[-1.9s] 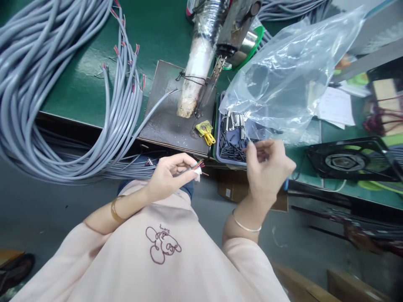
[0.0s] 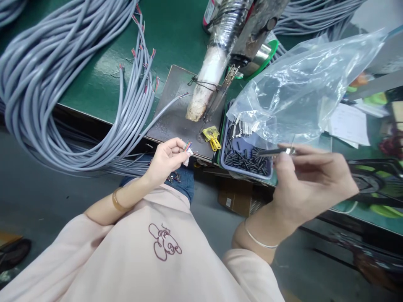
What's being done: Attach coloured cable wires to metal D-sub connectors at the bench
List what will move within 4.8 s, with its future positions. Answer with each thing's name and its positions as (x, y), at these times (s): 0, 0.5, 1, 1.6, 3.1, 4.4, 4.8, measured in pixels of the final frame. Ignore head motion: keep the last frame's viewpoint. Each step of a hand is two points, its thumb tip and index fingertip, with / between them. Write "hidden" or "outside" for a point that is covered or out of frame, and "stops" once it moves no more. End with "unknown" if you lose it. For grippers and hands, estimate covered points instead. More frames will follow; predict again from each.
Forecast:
grey cable with coloured wire ends: (185, 149) (187, 147) (187, 137) (188, 135) (187, 139) stops
metal D-sub connector: (277, 152) (210, 150) (203, 140) (203, 137) (202, 136) (200, 143) (199, 140)
left hand: (198, 154)/(185, 154) (200, 150)/(188, 150) (201, 140)/(188, 142) (199, 138)/(188, 140) (196, 138)/(191, 141) (200, 149)/(188, 146) (198, 143)/(187, 143)
right hand: (278, 151)/(283, 167) (213, 154)/(213, 162) (206, 151)/(206, 157) (206, 147)/(206, 154) (203, 146)/(203, 150) (205, 150)/(205, 153) (201, 148)/(202, 153)

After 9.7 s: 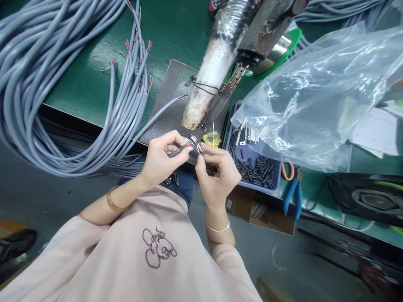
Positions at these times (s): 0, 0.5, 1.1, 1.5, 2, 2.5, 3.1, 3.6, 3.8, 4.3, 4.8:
grey cable with coloured wire ends: (181, 149) (181, 148) (182, 159) (183, 168) (182, 173) (183, 171) (177, 166) (181, 159) (182, 160) (180, 152) (179, 147)
metal D-sub connector: (196, 145) (198, 145) (200, 151) (199, 162) (196, 161) (196, 163) (187, 160) (192, 152) (192, 152) (193, 147) (193, 140)
left hand: (190, 150)/(185, 152) (192, 148)/(187, 150) (189, 166)/(190, 157) (192, 176)/(190, 161) (191, 180)/(193, 163) (194, 180)/(196, 172) (191, 171)/(177, 166) (195, 164)/(181, 162) (196, 165)/(182, 162) (191, 157)/(180, 156) (190, 150)/(183, 149)
right hand: (199, 156)/(199, 163) (197, 155)/(198, 161) (202, 158)/(202, 167) (215, 170)/(211, 172) (194, 170)/(195, 176) (198, 169)/(196, 176) (210, 172)/(212, 172) (202, 163)/(203, 168) (205, 165)/(208, 170) (198, 160)/(198, 166) (199, 155)/(199, 162)

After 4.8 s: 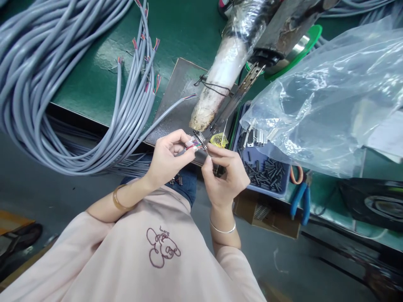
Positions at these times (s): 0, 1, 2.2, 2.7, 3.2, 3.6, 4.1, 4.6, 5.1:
right hand: (207, 156)/(207, 164) (209, 154)/(208, 155) (207, 157)/(208, 165) (206, 155)/(208, 165) (205, 155)/(206, 161) (244, 172)/(245, 167) (208, 158)/(209, 163) (205, 158)/(206, 164) (208, 157)/(207, 167)

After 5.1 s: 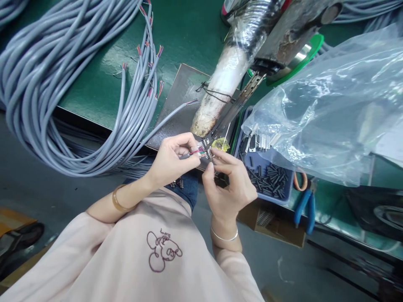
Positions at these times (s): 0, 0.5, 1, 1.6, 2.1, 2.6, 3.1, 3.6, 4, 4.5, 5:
grey cable with coloured wire ends: (191, 154) (192, 154) (191, 154) (189, 159) (180, 181) (185, 184) (186, 176) (187, 164) (190, 153) stops
metal D-sub connector: (207, 150) (205, 152) (206, 150) (204, 157) (196, 186) (196, 178) (198, 170) (199, 160) (202, 151) (206, 148) (203, 151)
left hand: (201, 159)/(193, 157) (199, 160)/(192, 157) (202, 159)/(193, 157) (198, 168)/(189, 164) (190, 190)/(184, 179) (186, 189)/(187, 198) (200, 186)/(188, 179) (198, 172)/(186, 167) (198, 161)/(189, 156) (199, 157)/(193, 153) (200, 161)/(192, 156)
right hand: (209, 162)/(208, 172) (207, 164)/(207, 173) (207, 162)/(206, 169) (233, 178)/(227, 184) (196, 188)/(197, 197) (203, 176)/(207, 185) (202, 181)/(199, 181) (209, 174)/(208, 176) (205, 165)/(204, 172) (207, 160)/(205, 164) (207, 162)/(206, 170)

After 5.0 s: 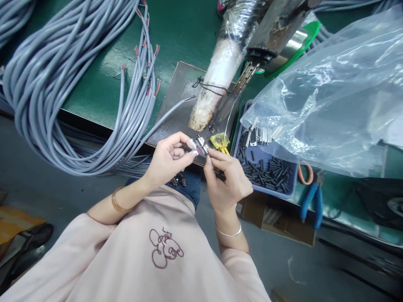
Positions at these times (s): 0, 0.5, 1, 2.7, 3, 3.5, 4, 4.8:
grey cable with coloured wire ends: (190, 149) (185, 153) (185, 151) (199, 225) (193, 171) (194, 177) (189, 183) (186, 173)
metal D-sub connector: (202, 146) (200, 143) (202, 143) (223, 236) (207, 173) (212, 178) (201, 173) (199, 164)
left hand: (199, 156)/(191, 151) (193, 151)/(191, 152) (193, 150)/(192, 152) (201, 229)/(202, 232) (203, 180)/(198, 174) (202, 181)/(204, 181) (196, 190)/(199, 177) (197, 181)/(190, 179)

